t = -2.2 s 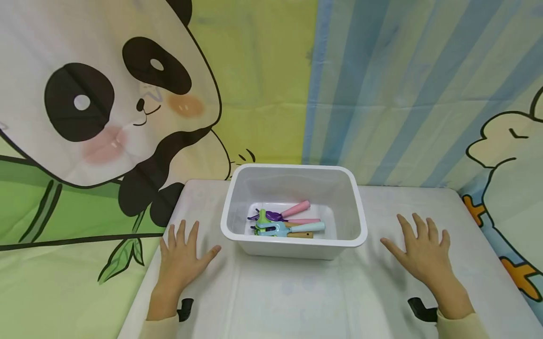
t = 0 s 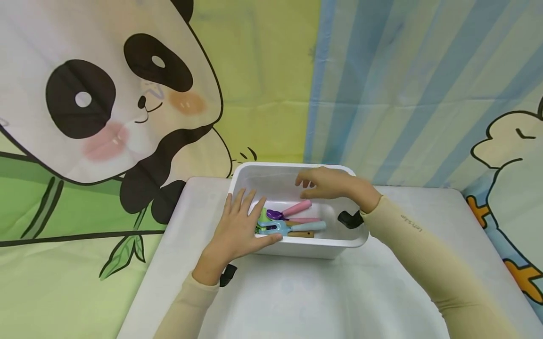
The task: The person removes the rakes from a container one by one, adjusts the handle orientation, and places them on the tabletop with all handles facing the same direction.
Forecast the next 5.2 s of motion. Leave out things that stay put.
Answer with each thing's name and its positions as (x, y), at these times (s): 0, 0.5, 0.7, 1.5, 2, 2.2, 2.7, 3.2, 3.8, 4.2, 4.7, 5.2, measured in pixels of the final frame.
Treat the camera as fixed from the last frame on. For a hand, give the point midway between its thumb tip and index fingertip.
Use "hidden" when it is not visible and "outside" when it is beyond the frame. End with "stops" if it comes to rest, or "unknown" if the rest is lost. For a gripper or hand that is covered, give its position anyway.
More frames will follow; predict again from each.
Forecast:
light blue hand rake: (289, 228) (289, 228) (289, 228) (288, 228) (289, 225) (290, 222) (303, 205) (323, 186) (375, 186) (394, 205) (387, 220) (376, 224)
right hand: (297, 192) (288, 214) (292, 222) (300, 231) (299, 229) (297, 226) (312, 209) (333, 186) (385, 188) (398, 207) (388, 221) (379, 223)

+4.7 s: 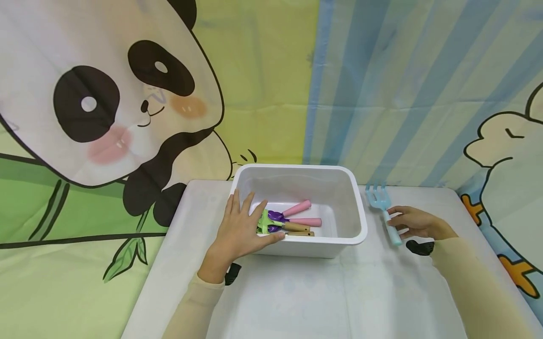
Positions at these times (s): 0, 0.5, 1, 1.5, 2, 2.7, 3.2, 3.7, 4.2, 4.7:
light blue hand rake: (386, 214) (376, 217) (364, 218) stops
right hand: (386, 219) (377, 222) (378, 221) (382, 193) (363, 183) (320, 180) (292, 195) (288, 214) (287, 229) (288, 236)

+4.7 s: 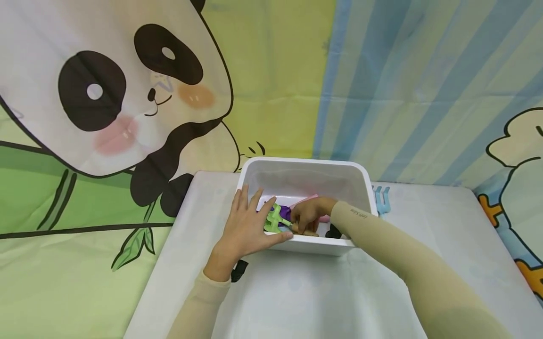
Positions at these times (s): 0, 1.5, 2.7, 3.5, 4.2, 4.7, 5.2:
green rake with wooden handle: (291, 225) (333, 181) (413, 206) (409, 211) stops
right hand: (296, 233) (335, 187) (411, 210) (407, 218) (408, 216) (399, 185) (358, 172)

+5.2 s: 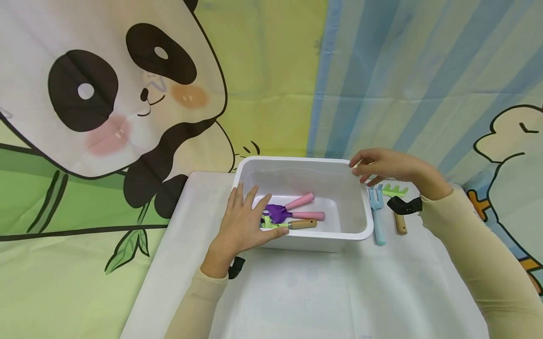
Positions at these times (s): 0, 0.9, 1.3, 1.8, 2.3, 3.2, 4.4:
green rake with wooden handle: (289, 225) (289, 225) (289, 225) (289, 225) (287, 226) (292, 217) (347, 170)
right hand: (351, 170) (283, 203) (287, 211) (289, 229) (292, 237) (290, 221) (347, 178)

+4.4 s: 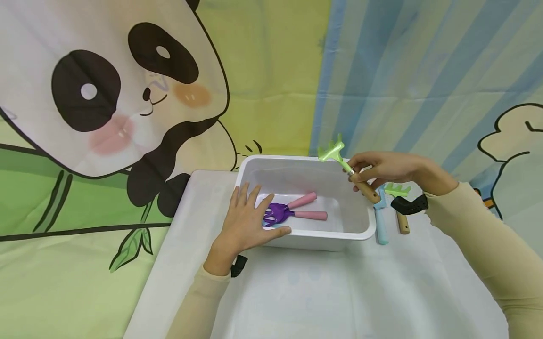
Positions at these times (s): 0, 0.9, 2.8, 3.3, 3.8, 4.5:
green rake with wooden handle: (350, 170) (427, 198) (425, 210) stops
right hand: (350, 177) (423, 199) (436, 209) (419, 182) (380, 164) (310, 180)

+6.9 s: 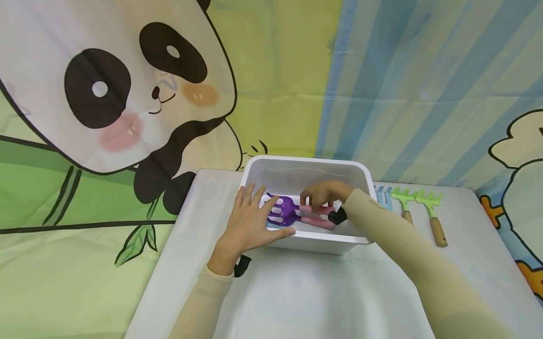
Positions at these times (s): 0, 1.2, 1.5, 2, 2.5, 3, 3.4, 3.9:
purple rake with pink handle: (301, 209) (345, 186) (367, 192) (406, 221) (409, 264) (400, 289) (399, 285) (404, 285)
right hand: (309, 212) (352, 197) (373, 203) (408, 233) (409, 277) (399, 303) (400, 300) (405, 297)

